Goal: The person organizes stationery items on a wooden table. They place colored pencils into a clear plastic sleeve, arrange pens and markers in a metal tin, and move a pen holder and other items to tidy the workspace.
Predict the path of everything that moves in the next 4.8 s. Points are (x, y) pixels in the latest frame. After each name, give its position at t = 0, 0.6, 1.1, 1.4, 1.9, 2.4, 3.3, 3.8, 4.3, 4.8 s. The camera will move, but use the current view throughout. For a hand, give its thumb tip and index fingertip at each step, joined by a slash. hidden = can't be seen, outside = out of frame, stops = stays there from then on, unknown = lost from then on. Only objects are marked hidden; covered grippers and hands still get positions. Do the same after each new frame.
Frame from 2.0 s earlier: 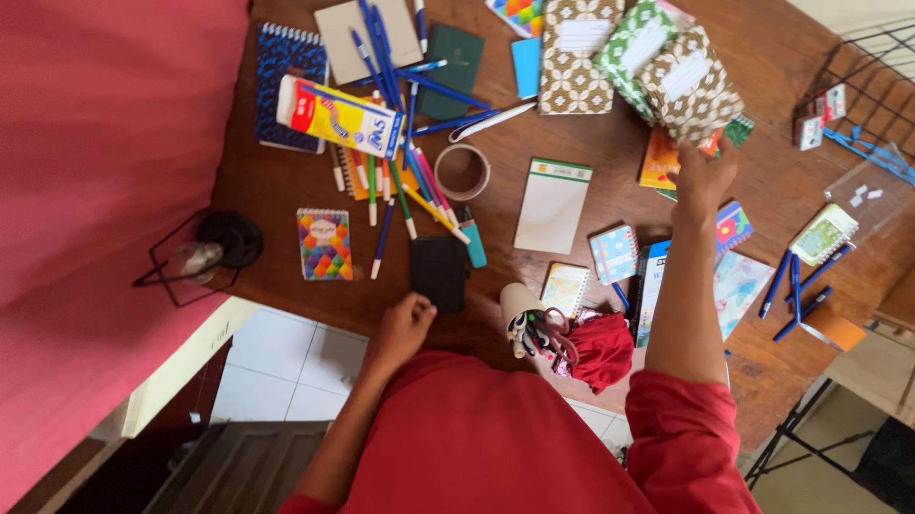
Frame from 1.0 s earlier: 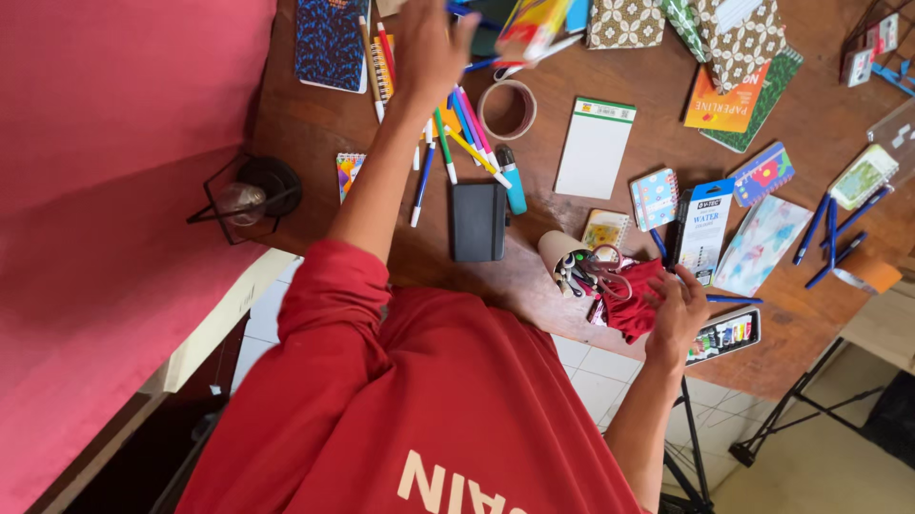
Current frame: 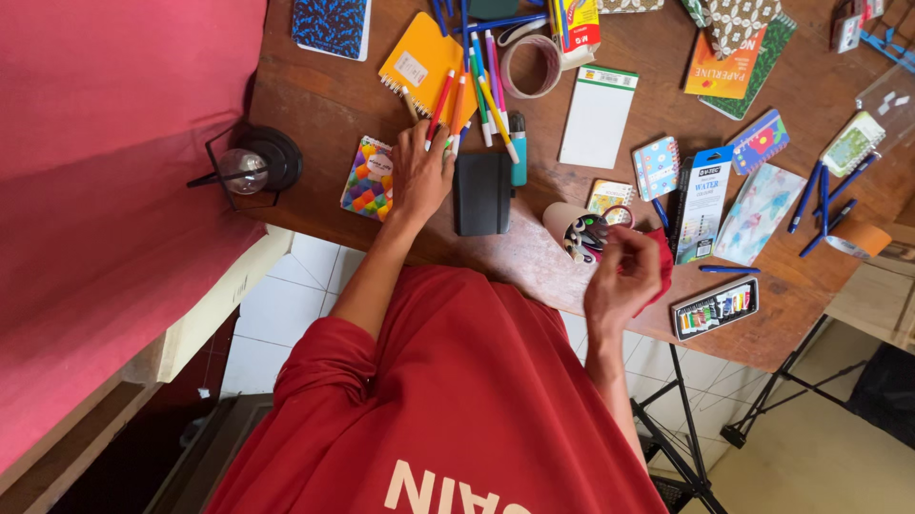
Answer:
orange spiral notepad: (427, 69) (444, 48) stops
clear plastic marker sleeve: (889, 106) (889, 106) hidden hidden hidden hidden hidden hidden hidden (755, 253)
light green marker: hidden (430, 140) (456, 144) (477, 167) (501, 249) (552, 297) (665, 286) (687, 258) (700, 262) (705, 284)
tan marker: (410, 106) (417, 123) (418, 101) stops
left hand: (452, 157)/(446, 128) (430, 151)/(426, 126) (449, 154)/(452, 138) (469, 174)/(472, 156) (499, 239)/(505, 223) (533, 255)/(521, 246) (636, 287)/(629, 292) (667, 263)/(646, 272) (678, 265)/(658, 272) (711, 296)/(685, 298)
right hand: (616, 235)/(615, 231) (579, 251)/(579, 248) (547, 285)/(551, 270) (567, 298)/(575, 284) (625, 281)/(651, 265) (563, 332)/(565, 296) (808, 222)/(807, 213) outside outside (869, 249)/(864, 251)

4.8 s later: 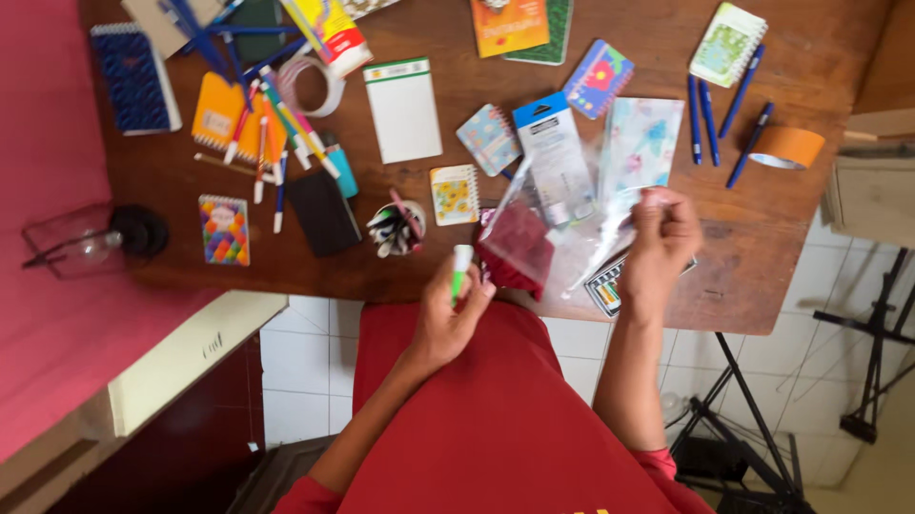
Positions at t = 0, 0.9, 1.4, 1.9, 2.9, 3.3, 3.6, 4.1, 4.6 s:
clear plastic marker sleeve: (558, 221) (330, 270) (207, 296) (188, 280) (229, 276) (217, 295) (227, 300) (234, 269) (229, 223)
light green marker: (459, 277) (282, 281) (304, 268) (294, 265) (313, 260) (305, 270) (302, 246) (313, 236) (309, 248)
left hand: (489, 284)/(462, 293) (259, 303)/(244, 301) (181, 276)/(158, 270) (163, 262)/(126, 232) (214, 275)/(218, 263) (185, 279)/(185, 268) (190, 297)/(216, 246) (226, 257)/(196, 221) (261, 242)/(235, 205)
right hand: (647, 187)/(644, 190) (232, 312)/(237, 284) (275, 268)/(274, 263) (259, 263)/(262, 261) (261, 253)/(262, 237) (260, 272)/(253, 270) (257, 271)/(255, 272) (286, 257)/(270, 258) (274, 239)/(274, 244)

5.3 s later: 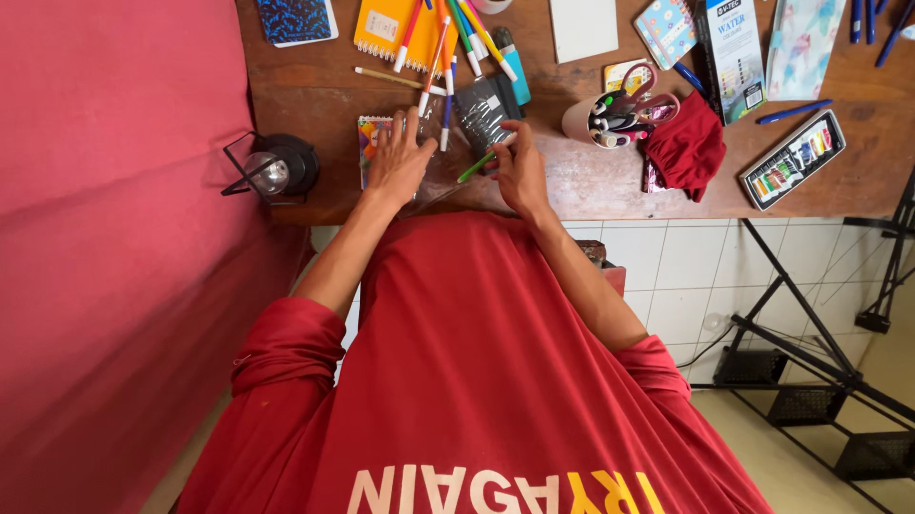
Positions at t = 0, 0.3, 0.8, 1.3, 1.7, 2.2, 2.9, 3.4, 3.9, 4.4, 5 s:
clear plastic marker sleeve: (455, 146) (455, 132) (398, 141) (368, 139) (376, 131) (383, 133) (387, 130) stops
light green marker: (480, 164) (478, 151) (404, 174) (392, 154) hidden hidden hidden hidden hidden hidden hidden
dark blue marker: (448, 111) (448, 111) (442, 111) (439, 111) (430, 113) (436, 96) (414, 105) (412, 101) (375, 134) (367, 153) hidden
left hand: (419, 156)/(426, 148) (427, 161)/(426, 152) (397, 166)/(382, 165) (381, 169)/(356, 145) (397, 135)/(389, 114) (420, 140)/(416, 132) (410, 172)/(398, 145) (405, 163)/(409, 134) (370, 163)/(344, 134) (372, 160)/(354, 116) (376, 167)/(356, 121)
right hand: (497, 145)/(503, 123) (494, 134)/(511, 110) (435, 136)/(429, 125) (450, 145)/(435, 127) (450, 164)/(435, 157) (450, 108)/(450, 96) (417, 77)/(424, 70) (418, 77)/(427, 75) (378, 117)/(387, 99) (381, 144)/(365, 121) (429, 93)/(428, 81)

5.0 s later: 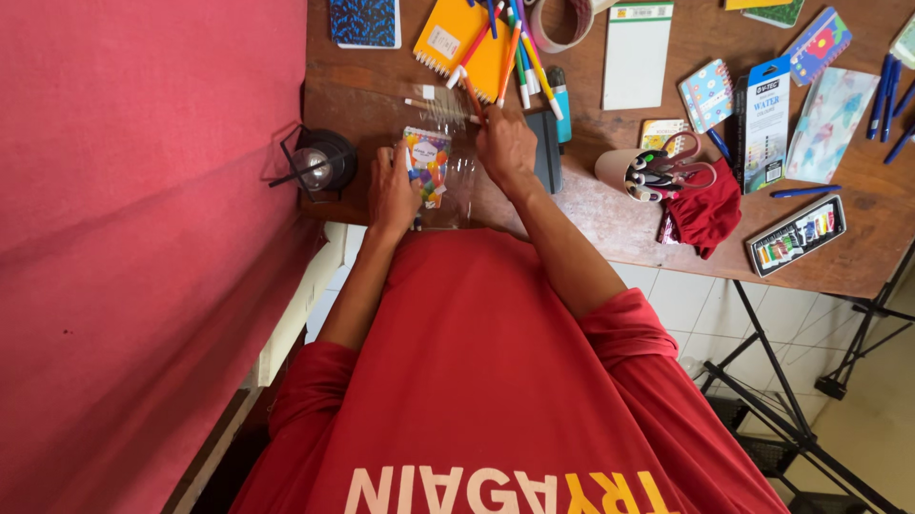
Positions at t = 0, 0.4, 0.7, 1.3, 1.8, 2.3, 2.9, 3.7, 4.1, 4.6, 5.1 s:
light green marker: hidden (414, 201) (412, 190) (411, 182) (410, 187) hidden hidden hidden hidden hidden hidden
brown marker: (473, 97) (471, 119) (432, 147) (425, 153) (415, 180) hidden hidden hidden hidden hidden hidden
tan marker: (442, 110) (442, 110) (442, 110) (442, 110) (442, 110) (437, 111) (444, 113) (430, 153) (421, 175) hidden hidden
orange marker: (508, 69) (508, 69) (508, 69) (508, 69) (508, 69) (508, 69) (508, 69) (508, 69) (508, 69) (506, 59) (498, 85)
right hand: (483, 125)/(485, 114) (476, 113)/(480, 115) (431, 129)/(442, 120) (433, 130)/(436, 111) (431, 156)/(422, 138) (478, 118)/(479, 110) (457, 80)/(459, 79) (442, 119)/(444, 115) (433, 160)/(429, 147) (487, 106)/(490, 90) (496, 111)/(503, 88)

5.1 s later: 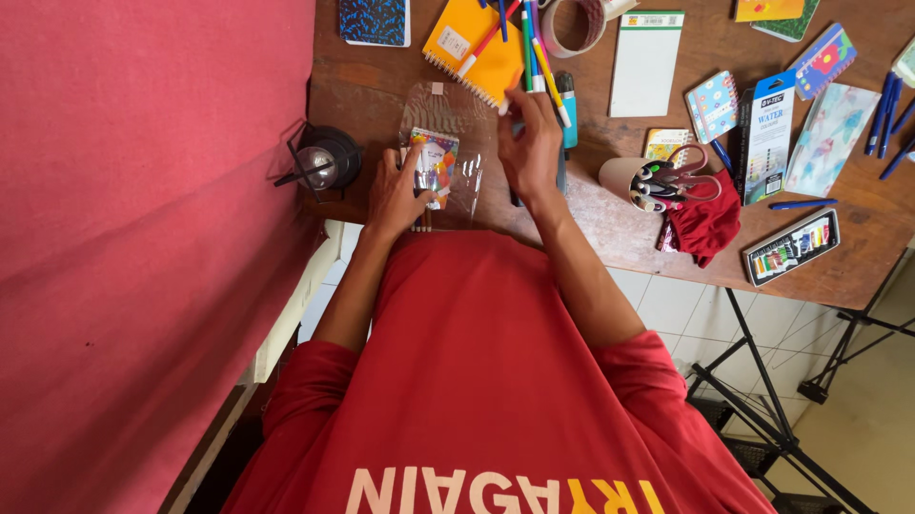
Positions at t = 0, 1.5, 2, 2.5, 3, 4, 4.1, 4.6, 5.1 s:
orange marker: (510, 91) (440, 124) (433, 180) (441, 191) stops
red marker: (483, 43) (483, 43) (483, 43) (483, 43) (494, 36) (452, 104) (452, 106) (454, 116) (443, 185)
left hand: (431, 197)/(420, 142) (428, 200)/(423, 141) (434, 199)/(416, 139) (438, 197)/(427, 143) (439, 201)/(430, 147) (439, 212)/(422, 149) (438, 213)/(420, 147) (404, 188)/(400, 143) (406, 182)/(405, 145)
right hand: (501, 114)/(508, 91) (449, 106)/(453, 79) (434, 155)/(433, 145) (474, 131)/(463, 111) (485, 92)/(468, 61) (457, 78)/(466, 71) (457, 79)/(466, 70) (458, 89)/(466, 83) (445, 140)/(445, 134)

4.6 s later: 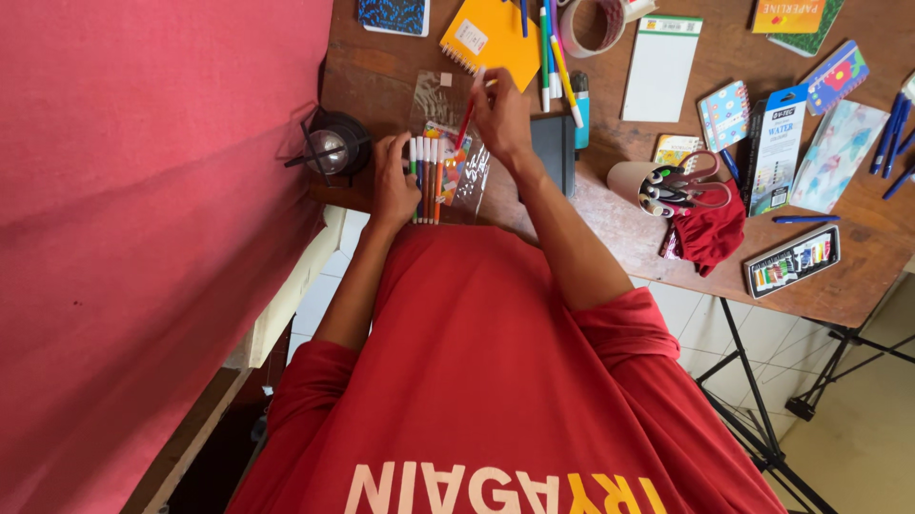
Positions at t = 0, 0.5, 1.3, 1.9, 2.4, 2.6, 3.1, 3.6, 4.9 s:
red marker: (469, 110) (451, 179) (465, 186) stops
dark green marker: (545, 59) (545, 59) (536, 75) (450, 102) (431, 129) (427, 163) (433, 198) (433, 198) hidden
light blue marker: (552, 49) (552, 49) (552, 49) (552, 49) (552, 49) (552, 49) (538, 37) (544, 60) (447, 179)
left hand: (411, 180)/(410, 134) (413, 174)/(416, 136) (408, 177)/(414, 140) (406, 176)/(414, 159) (413, 174)/(412, 151) (415, 169)/(410, 138) (434, 169)/(431, 139) (433, 166)/(434, 143) (431, 160)/(428, 136)
right hand: (474, 85)/(483, 80) (456, 135)/(457, 130) (543, 103)/(552, 105) (461, 80)/(461, 81) (436, 97)/(444, 85) (425, 129)/(434, 116) (533, 89)/(541, 72) (535, 94)/(549, 84) (447, 147)/(439, 132)

